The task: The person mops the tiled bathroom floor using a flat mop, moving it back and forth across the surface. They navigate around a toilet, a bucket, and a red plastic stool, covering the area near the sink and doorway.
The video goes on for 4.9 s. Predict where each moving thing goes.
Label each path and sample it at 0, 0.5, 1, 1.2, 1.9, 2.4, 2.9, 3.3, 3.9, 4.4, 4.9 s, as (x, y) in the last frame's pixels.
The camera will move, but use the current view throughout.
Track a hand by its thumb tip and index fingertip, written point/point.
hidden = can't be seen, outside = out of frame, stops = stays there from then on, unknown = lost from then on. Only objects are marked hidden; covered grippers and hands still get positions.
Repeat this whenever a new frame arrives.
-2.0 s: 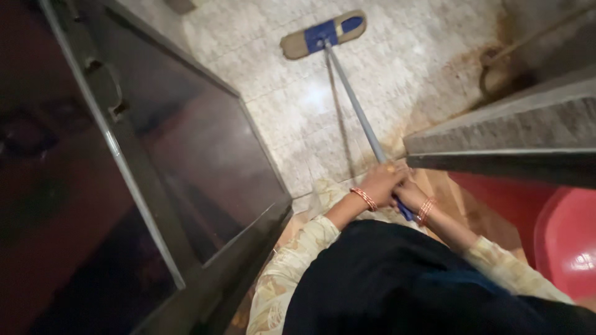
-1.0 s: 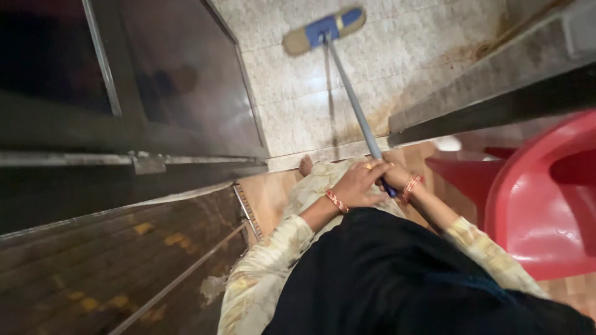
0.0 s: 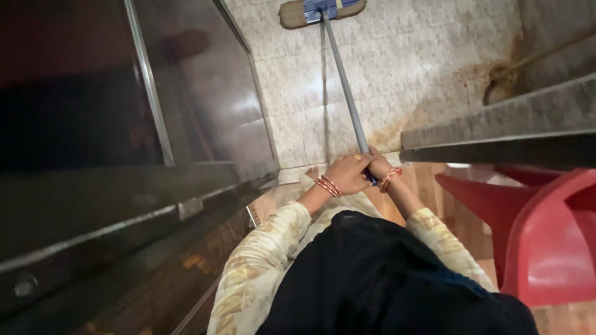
flat mop with blue head and grey pole: (343, 80) (342, 136) (349, 73) (345, 73) (346, 121) (340, 72) (334, 131) (336, 98) (338, 112) (337, 124) (332, 84)
left hand: (369, 182)/(373, 158) (410, 248)/(418, 205) (371, 177)/(372, 150) (373, 180)/(374, 152) (404, 232)/(408, 191) (376, 177)/(371, 150) (410, 235)/(408, 196) (382, 201)/(375, 169) (402, 216)/(401, 178) (405, 232)/(406, 192) (372, 184)/(367, 155)
right hand: (361, 154)/(358, 148) (396, 215)/(386, 209) (361, 148)/(357, 143) (363, 149)/(360, 144) (390, 199)/(379, 192) (365, 148)/(362, 141) (389, 197)/(379, 187) (362, 166)/(354, 163) (383, 178)/(376, 178) (391, 189)/(380, 184) (356, 151)/(351, 155)

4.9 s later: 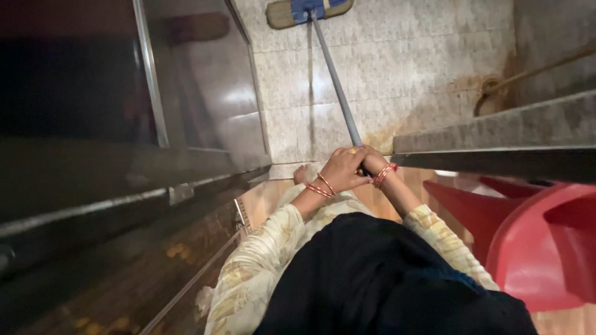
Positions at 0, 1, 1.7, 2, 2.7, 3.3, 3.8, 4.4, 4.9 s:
flat mop with blue head and grey pole: (335, 80) (332, 90) (340, 153) (324, 129) (268, 43) outside outside outside outside
left hand: (372, 181)/(368, 152) (366, 199)/(361, 173) (409, 279)/(408, 239) (381, 248)/(385, 210) (287, 138)/(287, 107) (261, 31)/(260, 3) (232, 29)/(227, 1) (228, 8)/outside (210, 37)/(201, 18)
right hand: (356, 149)/(350, 152) (345, 169)/(340, 169) (392, 228)/(384, 228) (366, 208)/(357, 206) (285, 121)/(274, 126) (260, 34)/(253, 36) (229, 46)/(223, 51) (234, 20)/(235, 23) (214, 27)/(205, 17)

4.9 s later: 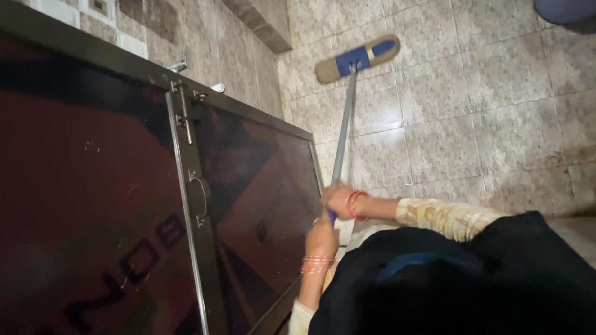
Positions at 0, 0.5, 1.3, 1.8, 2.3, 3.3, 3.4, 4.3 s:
flat mop with blue head and grey pole: (346, 126) (353, 124) (380, 218) (409, 206) (419, 290) outside outside outside
left hand: (337, 229)/(327, 212) (340, 231)/(329, 210) (363, 334)/(349, 298) (397, 307)/(390, 280) outside outside outside outside
right hand: (336, 211)/(327, 203) (335, 212)/(332, 209) (363, 303)/(353, 292) (392, 280)/(389, 274) outside outside outside outside

